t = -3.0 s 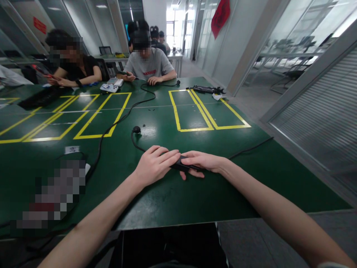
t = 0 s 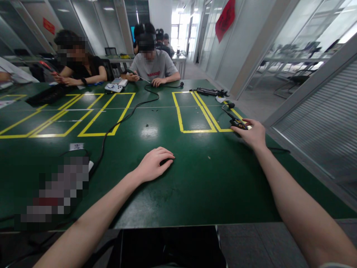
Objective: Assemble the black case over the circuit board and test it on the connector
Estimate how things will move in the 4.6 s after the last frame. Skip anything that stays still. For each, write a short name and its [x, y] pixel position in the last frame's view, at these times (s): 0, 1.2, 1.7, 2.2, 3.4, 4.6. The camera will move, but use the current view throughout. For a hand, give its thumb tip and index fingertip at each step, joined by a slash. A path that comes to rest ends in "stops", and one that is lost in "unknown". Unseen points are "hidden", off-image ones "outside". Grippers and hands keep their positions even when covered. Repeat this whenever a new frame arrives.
circuit board with black power cord: [240, 125] hidden [178, 169] [180, 163] [175, 155] [174, 151]
black case top half: [239, 129] hidden [178, 170] [179, 158] [175, 143] [175, 143]
black case bottom half: [238, 132] hidden [179, 175] [176, 162] stops
left hand: [172, 161]/[176, 161] [172, 162]/[175, 163] [180, 178]/[177, 165] [175, 172]/[179, 156] [167, 155]/[169, 155] [167, 151]/[169, 148]

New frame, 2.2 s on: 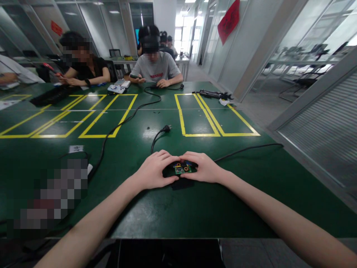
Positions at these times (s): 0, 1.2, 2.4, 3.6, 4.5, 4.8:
circuit board with black power cord: [181, 168] [177, 159] [175, 155] [178, 159] stops
black case top half: [181, 165] [177, 148] stops
black case bottom half: [182, 184] [182, 184] [182, 184] [182, 184] [182, 184] [177, 165]
left hand: [177, 178]/[181, 161] [169, 159]/[170, 159] [168, 154]/[170, 151] [167, 156]/[169, 158] [167, 162]/[168, 163] [168, 160]/[169, 161]
right hand: [182, 175]/[176, 163] [180, 164]/[178, 156] [181, 158]/[179, 154] [188, 158]/[188, 160] stops

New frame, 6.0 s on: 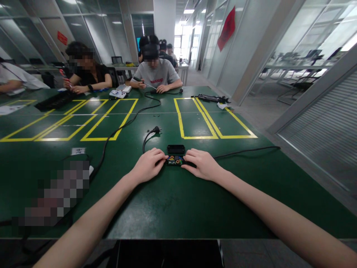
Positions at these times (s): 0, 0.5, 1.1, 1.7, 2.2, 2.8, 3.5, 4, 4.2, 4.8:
black case top half: [176, 149] [176, 150] [176, 151] [176, 152] [176, 154] [176, 159] [177, 162] stops
left hand: [165, 160]/[167, 162] [171, 168]/[171, 151] [168, 167]/[169, 145] [169, 168]/[169, 148] [169, 168]/[168, 150] [170, 166]/[168, 158] [175, 168]/[177, 160] [178, 170]/[178, 159] [173, 160]/[178, 161] [175, 165]/[176, 160]
right hand: [182, 165]/[185, 165] [183, 155]/[178, 153] [186, 155]/[180, 147] [185, 155]/[180, 149] [185, 155]/[180, 152] [182, 169]/[176, 159] [179, 168]/[175, 161] [182, 168]/[182, 162] [186, 166]/[180, 161] [184, 167]/[175, 160]

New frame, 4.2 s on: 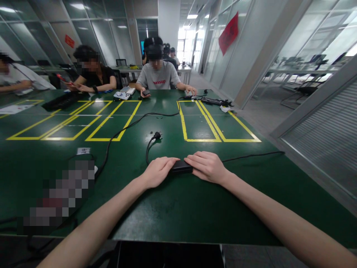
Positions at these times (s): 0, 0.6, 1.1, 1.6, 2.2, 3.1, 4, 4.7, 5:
circuit board with black power cord: hidden hidden hidden hidden hidden hidden hidden [231, 138] [192, 160]
black case top half: [181, 165] [181, 164] [183, 165] [185, 166] [183, 165] [235, 136] [239, 135] [232, 140] [192, 162]
black case bottom half: [181, 170] [181, 170] [184, 169] [185, 170] [184, 169] [234, 139] [238, 139] [231, 144] [191, 167]
left hand: [176, 162]/[180, 163] [177, 167]/[179, 162] [178, 167]/[185, 159] [181, 172]/[183, 162] [179, 171]/[184, 155] [176, 169]/[181, 163] [175, 169]/[180, 164] [176, 169]/[181, 166] [178, 171]/[182, 161]
right hand: [188, 169]/[183, 163] [186, 169]/[178, 162] [185, 159]/[189, 158] [185, 173]/[182, 166] [187, 168]/[189, 165] [231, 139]/[235, 137] [232, 136]/[244, 128] [225, 141]/[229, 137] [192, 164]/[188, 157]

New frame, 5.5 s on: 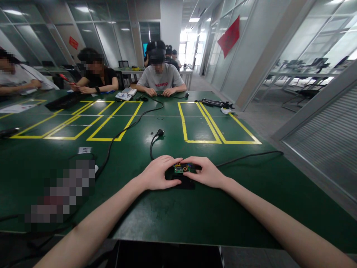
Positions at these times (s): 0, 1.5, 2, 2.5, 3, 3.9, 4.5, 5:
circuit board with black power cord: [182, 169] [182, 164] [180, 161] [181, 171] [180, 165] stops
black case top half: [182, 167] [179, 153] stops
black case bottom half: [184, 184] [184, 184] [184, 184] [184, 184] [180, 169] stops
left hand: [180, 182]/[184, 160] [172, 164]/[174, 164] [170, 162]/[171, 161] [168, 170]/[172, 171] [168, 164]/[172, 163] [169, 162]/[171, 163] [174, 168]/[171, 153] [174, 170]/[173, 148]
right hand: [185, 173]/[179, 165] [179, 168]/[177, 160] [192, 160]/[192, 164] [192, 168]/[190, 169] [192, 167]/[188, 166] [188, 166]/[188, 167] [188, 157]/[184, 152] [187, 157]/[185, 157]

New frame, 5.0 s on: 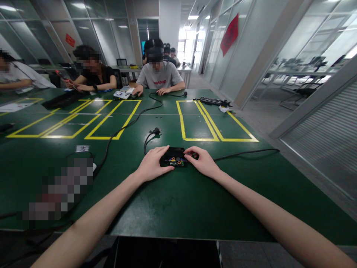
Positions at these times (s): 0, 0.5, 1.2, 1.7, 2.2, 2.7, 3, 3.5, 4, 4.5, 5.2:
black case top half: [176, 152] [176, 152] [177, 153] [177, 153] [177, 156] [178, 159] [178, 161] [178, 161] [179, 165] [178, 168] [177, 163]
black case bottom half: [177, 165] [177, 165] [177, 165] [177, 165] [177, 165] [178, 166] [178, 166] [178, 167] [179, 171] [178, 173] [178, 168]
left hand: [172, 167]/[171, 146] [172, 168]/[173, 155] [172, 168]/[173, 155] [171, 168]/[174, 147] [171, 169]/[175, 149] [172, 168]/[174, 160] [173, 168]/[174, 161] [173, 168]/[175, 161] [177, 172]/[176, 165] [179, 176]/[179, 165] [179, 167]/[179, 163]
right hand: [185, 155]/[183, 155] [186, 156]/[183, 156] [185, 155]/[182, 151] [185, 157]/[183, 152] [186, 160]/[183, 156] [187, 166]/[183, 162] [187, 167]/[183, 163] [184, 168]/[181, 162] [179, 172]/[177, 164] [182, 173]/[178, 165] [182, 164]/[180, 166]

